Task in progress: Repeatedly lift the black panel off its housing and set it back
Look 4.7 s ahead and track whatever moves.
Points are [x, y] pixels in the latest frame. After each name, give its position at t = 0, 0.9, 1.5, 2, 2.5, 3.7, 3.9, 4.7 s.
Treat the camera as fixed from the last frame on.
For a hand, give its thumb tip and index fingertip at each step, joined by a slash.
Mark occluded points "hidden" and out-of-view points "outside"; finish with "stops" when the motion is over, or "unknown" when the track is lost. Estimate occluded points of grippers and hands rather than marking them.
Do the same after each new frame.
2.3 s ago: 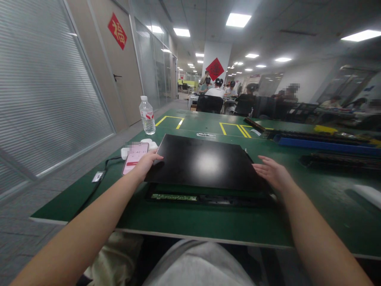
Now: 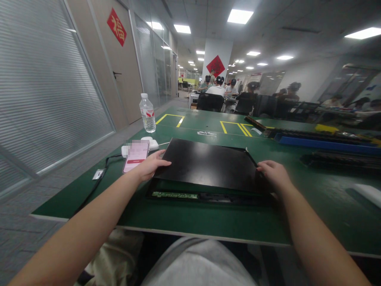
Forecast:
left hand: [173, 165]/[173, 152] [174, 165]/[171, 152] [173, 165]/[172, 151] [173, 162]/[172, 152] [173, 163]/[174, 152] [172, 164]/[172, 161] [173, 166]/[171, 160] [169, 165]/[168, 160]
right hand: [259, 164]/[258, 166] [257, 166]/[256, 168] [258, 167]/[257, 169] [260, 165]/[258, 164] [259, 171]/[256, 169] [260, 176]/[254, 169] stops

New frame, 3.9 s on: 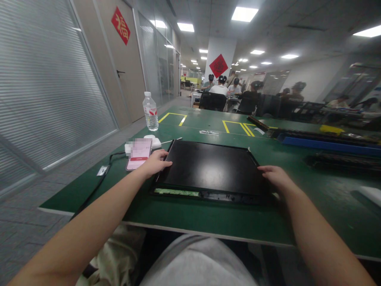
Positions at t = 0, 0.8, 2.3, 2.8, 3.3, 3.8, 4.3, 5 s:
left hand: [175, 164]/[173, 158] [172, 163]/[171, 158] [174, 166]/[176, 157] [173, 165]/[176, 157] [174, 164]/[176, 157] [176, 169]/[178, 158] [169, 187]/[182, 166] [173, 183]/[182, 165]

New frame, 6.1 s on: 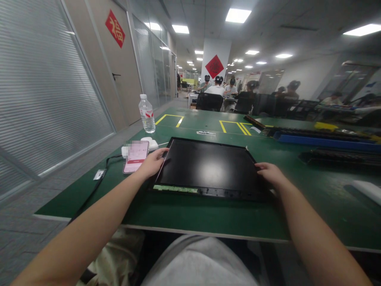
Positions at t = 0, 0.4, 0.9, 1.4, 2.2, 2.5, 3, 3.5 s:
left hand: [166, 160]/[171, 150] [172, 157]/[169, 149] [172, 158]/[169, 150] [172, 158]/[169, 151] [168, 157]/[166, 150] [165, 158]/[164, 150] [163, 154]/[162, 147] [167, 154]/[164, 147]
right hand: [258, 173]/[253, 166] [256, 168]/[258, 159] [259, 167]/[260, 158] [260, 167]/[259, 157] [258, 167]/[257, 161] [258, 167]/[258, 161] [257, 168]/[255, 163] [255, 169]/[252, 165]

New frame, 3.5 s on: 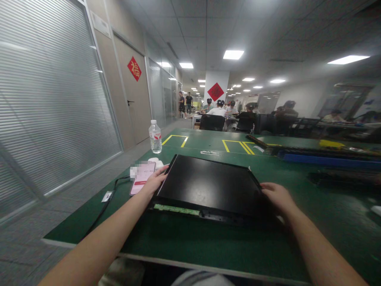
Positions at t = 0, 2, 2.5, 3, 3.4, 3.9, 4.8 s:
black flat display panel: [211, 184] [221, 178] [252, 167] [291, 171] [292, 175] [282, 172] [279, 173]
left hand: [173, 175]/[170, 167] [171, 171]/[173, 165] [178, 180]/[180, 174] [180, 187]/[181, 182] stops
right hand: [263, 191]/[259, 187] [270, 177]/[263, 180] [292, 175]/[284, 173] [308, 177]/[306, 178] [305, 182]/[309, 181] [296, 185]/[301, 184] [293, 187]/[297, 186]

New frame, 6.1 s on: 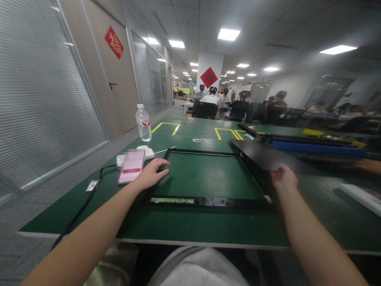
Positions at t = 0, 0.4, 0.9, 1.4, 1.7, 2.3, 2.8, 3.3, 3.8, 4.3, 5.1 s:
black flat display panel: [269, 157] [250, 149] [226, 157] [211, 161] [203, 161] [197, 161] [201, 163] [203, 166] stops
left hand: [170, 170]/[170, 166] [166, 160]/[167, 157] [163, 157]/[170, 156] [160, 158]/[166, 151] [155, 155]/[161, 148] [155, 155]/[159, 149] [162, 160]/[163, 154] [166, 166]/[164, 158] [168, 167]/[165, 160] [169, 169]/[165, 162] [170, 170]/[166, 162]
right hand: [278, 166]/[282, 164] [280, 161]/[279, 159] [275, 162]/[271, 160] [259, 166]/[255, 165] [251, 169]/[247, 166] [256, 166]/[252, 162] [255, 167]/[254, 166] [256, 168]/[255, 168] [255, 169]/[255, 169] [254, 171]/[254, 170] [254, 172]/[252, 171]

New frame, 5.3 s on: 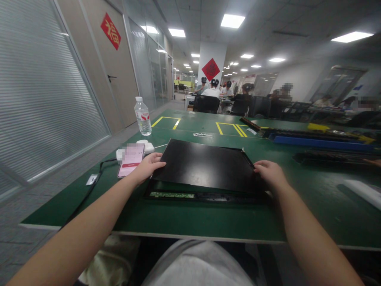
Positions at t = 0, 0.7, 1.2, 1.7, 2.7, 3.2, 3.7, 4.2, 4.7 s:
left hand: [169, 164]/[166, 157] [169, 165]/[166, 157] [168, 166]/[167, 155] [168, 166]/[168, 156] [170, 162]/[168, 155] [169, 165]/[166, 161] [170, 169]/[166, 165] [169, 169]/[166, 164] [171, 170]/[170, 160]

